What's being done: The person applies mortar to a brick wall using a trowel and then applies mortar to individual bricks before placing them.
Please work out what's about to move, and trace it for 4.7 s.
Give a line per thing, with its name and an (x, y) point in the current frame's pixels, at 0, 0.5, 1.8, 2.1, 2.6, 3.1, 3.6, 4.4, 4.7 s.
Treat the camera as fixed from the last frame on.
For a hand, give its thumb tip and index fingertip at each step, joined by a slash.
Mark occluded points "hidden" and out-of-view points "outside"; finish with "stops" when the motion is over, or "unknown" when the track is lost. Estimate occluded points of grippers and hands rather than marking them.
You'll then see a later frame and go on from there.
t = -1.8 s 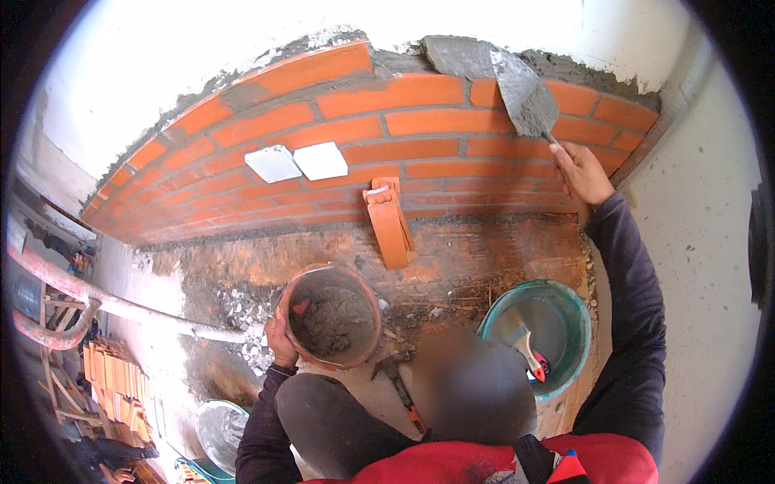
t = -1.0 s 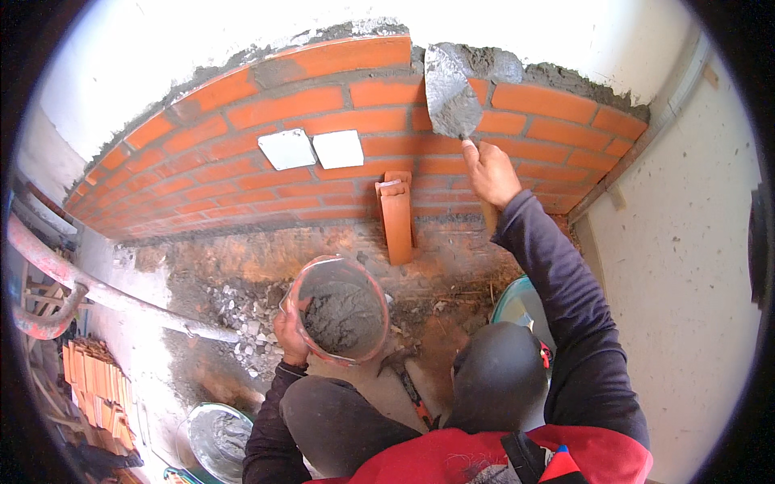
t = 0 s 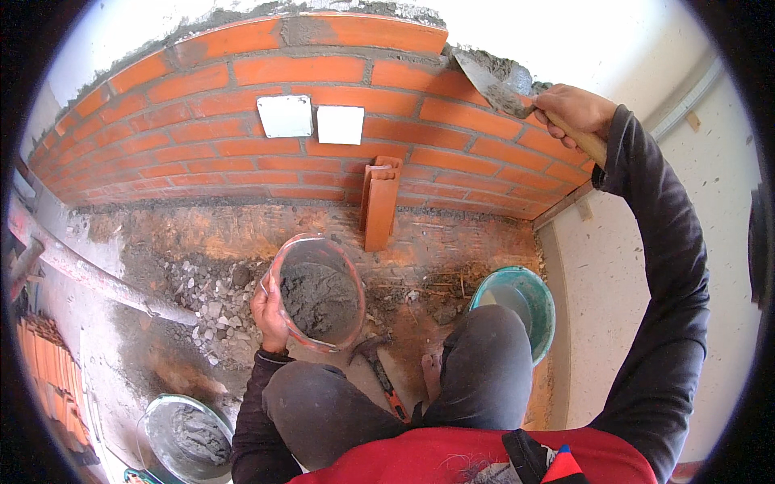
pointed steel trowel with wooden handle: (506, 93) (500, 86) (515, 73) (540, 78) (529, 95) (564, 108) (560, 108) (560, 130) (533, 125)
right hand: (534, 99)/(549, 122) (534, 93)/(554, 116) (547, 112)/(555, 112) (564, 127)/(575, 130) (550, 109)/(568, 131) (590, 115)/(600, 139) (583, 110)/(599, 135) (580, 157)/(582, 176) (541, 163)/(548, 175)

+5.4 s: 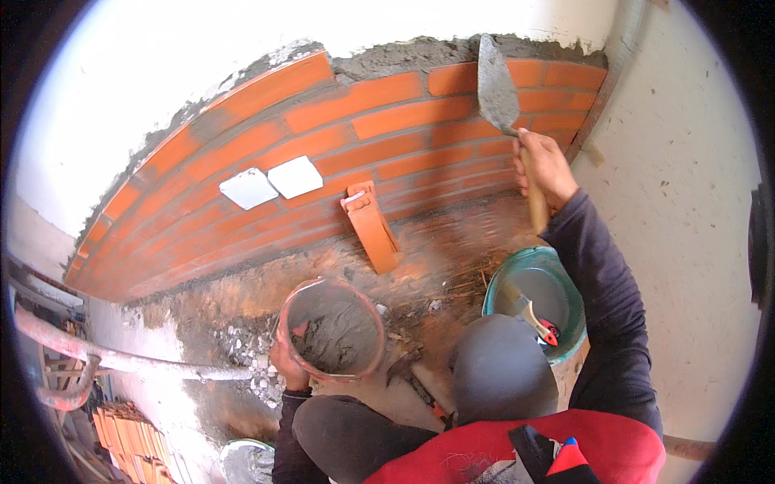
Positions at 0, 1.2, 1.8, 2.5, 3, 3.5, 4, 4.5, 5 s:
pointed steel trowel with wooden handle: (499, 97) (393, 275) (390, 324) (414, 228) (517, 64) (506, 70) (526, 111) (510, 93) (515, 56)
right hand: (519, 130)/(516, 155) (435, 272)/(433, 258) (415, 277)/(402, 276) (457, 259)/(452, 253) (545, 112)/(558, 130) (542, 102)/(549, 117) (548, 145)/(544, 166) (531, 147)/(544, 149) (554, 112)/(564, 106)

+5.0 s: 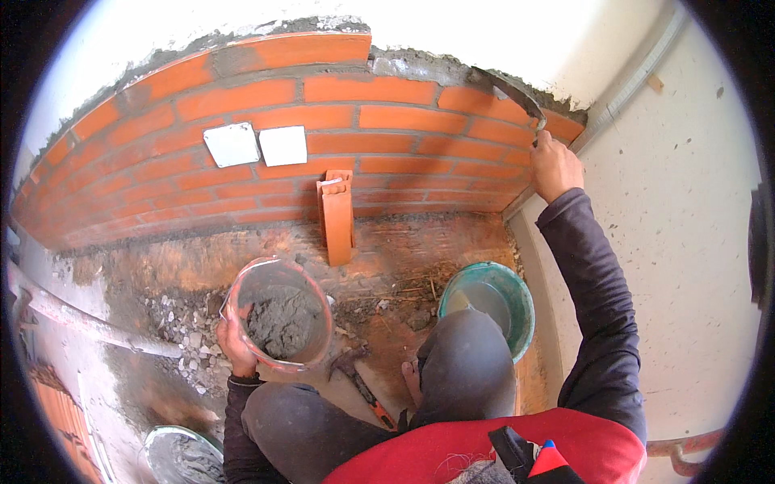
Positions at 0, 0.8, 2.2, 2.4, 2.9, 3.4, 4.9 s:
pointed steel trowel with wooden handle: (517, 96) (513, 130) (415, 115) (416, 120) (440, 119) (514, 136) (447, 71)
small red mortar bucket: (281, 313) (275, 315) (278, 313) (281, 313) (277, 314) (277, 314) (265, 320)
left hand: (229, 313)/(237, 294) (224, 313)/(239, 290) (219, 313)/(234, 290) (221, 312)/(237, 289) (217, 315)/(231, 299) (214, 311)/(234, 295) (203, 322)/(223, 300)
right hand: (535, 148)/(545, 145) (518, 176)/(523, 182) (416, 154)/(408, 173) (414, 162)/(415, 177) (435, 166)/(447, 173) (496, 172)/(503, 178) (488, 134)/(486, 108)

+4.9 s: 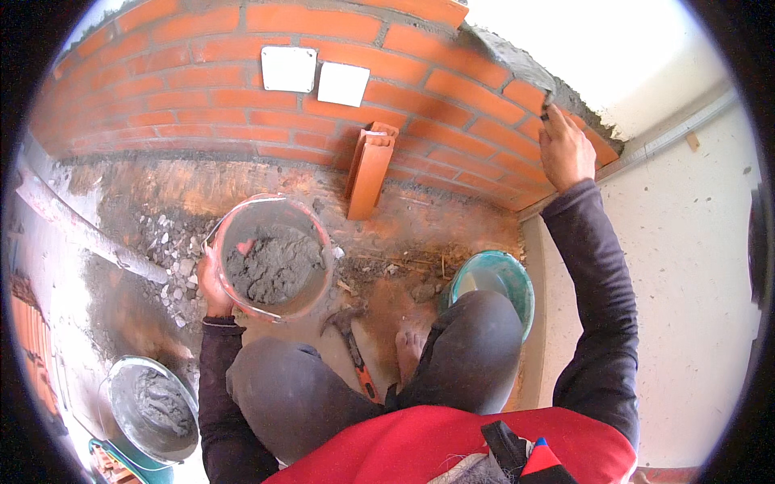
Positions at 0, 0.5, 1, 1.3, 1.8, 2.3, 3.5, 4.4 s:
pointed steel trowel with wooden handle: (523, 64) (535, 66) (529, 66) (509, 57) (520, 59) (552, 87) (563, 98) (580, 120)
right hand: (544, 132)/(549, 108) (563, 127)/(560, 112) (560, 122)/(557, 108) (552, 115)/(545, 100) (562, 119)/(556, 104) (580, 141)/(575, 126) (589, 153)/(583, 136) (597, 169)/(599, 154)

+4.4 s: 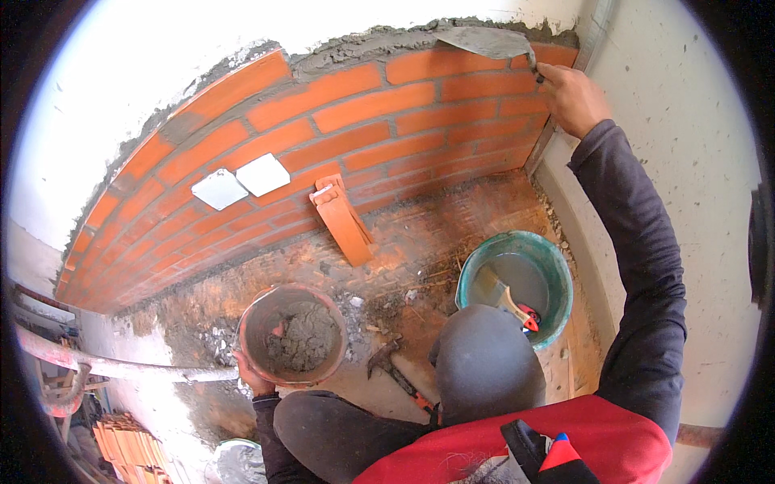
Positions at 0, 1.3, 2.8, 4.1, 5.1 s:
pointed steel trowel with wooden handle: (496, 44) (550, 54) (433, 187) (234, 410) (259, 469)
small red mortar bucket: (292, 335) (290, 335) (283, 401) stops
ribbed orange brick slip: (341, 225) (341, 225) (341, 225) outside outside
left hand: (230, 352)/(246, 329) (230, 353)/(247, 334) (363, 223)/(319, 230) outside outside
right hand: (551, 85)/(544, 65) (587, 107)/(582, 87) (473, 221)/(480, 234) (260, 403)/(252, 394) (261, 462)/(261, 456)

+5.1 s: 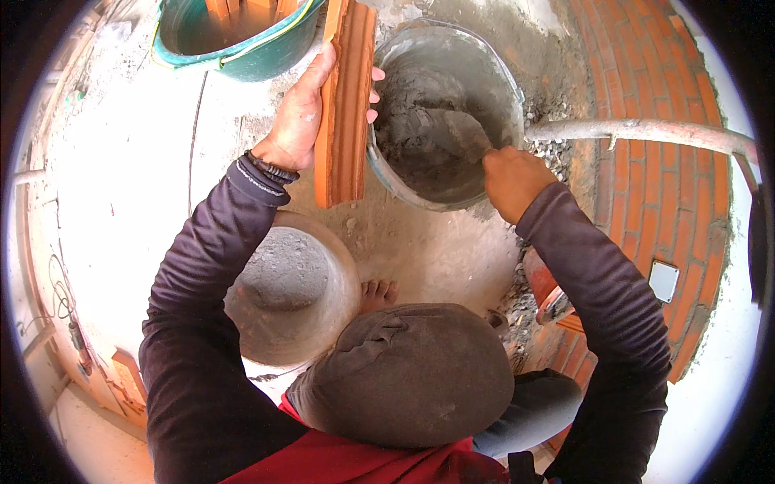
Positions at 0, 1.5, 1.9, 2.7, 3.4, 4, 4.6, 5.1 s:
pointed steel trowel with wooden handle: (460, 136) (540, 176) (544, 196) (556, 174) (500, 236) (511, 206) (504, 188) (477, 108)
ribbed orange brick slip: (344, 103) (476, 160) (473, 169) (426, 198) (425, 184) (416, 171) (404, 180) (346, 146)
left hand: (324, 44)/(370, 56) (417, 105)/(484, 109) (417, 106)/(484, 101) (423, 107)/(477, 136) (416, 86)/(474, 108) (399, 89)/(448, 105) (382, 101)/(431, 117) (306, 82)/(360, 79)
right hand: (493, 174)/(496, 173) (499, 273)/(525, 247) (501, 291)/(527, 266) (599, 237)/(609, 252) (532, 283)/(522, 316) (551, 282)/(557, 296) (568, 241)/(578, 249) (513, 146)/(516, 135)

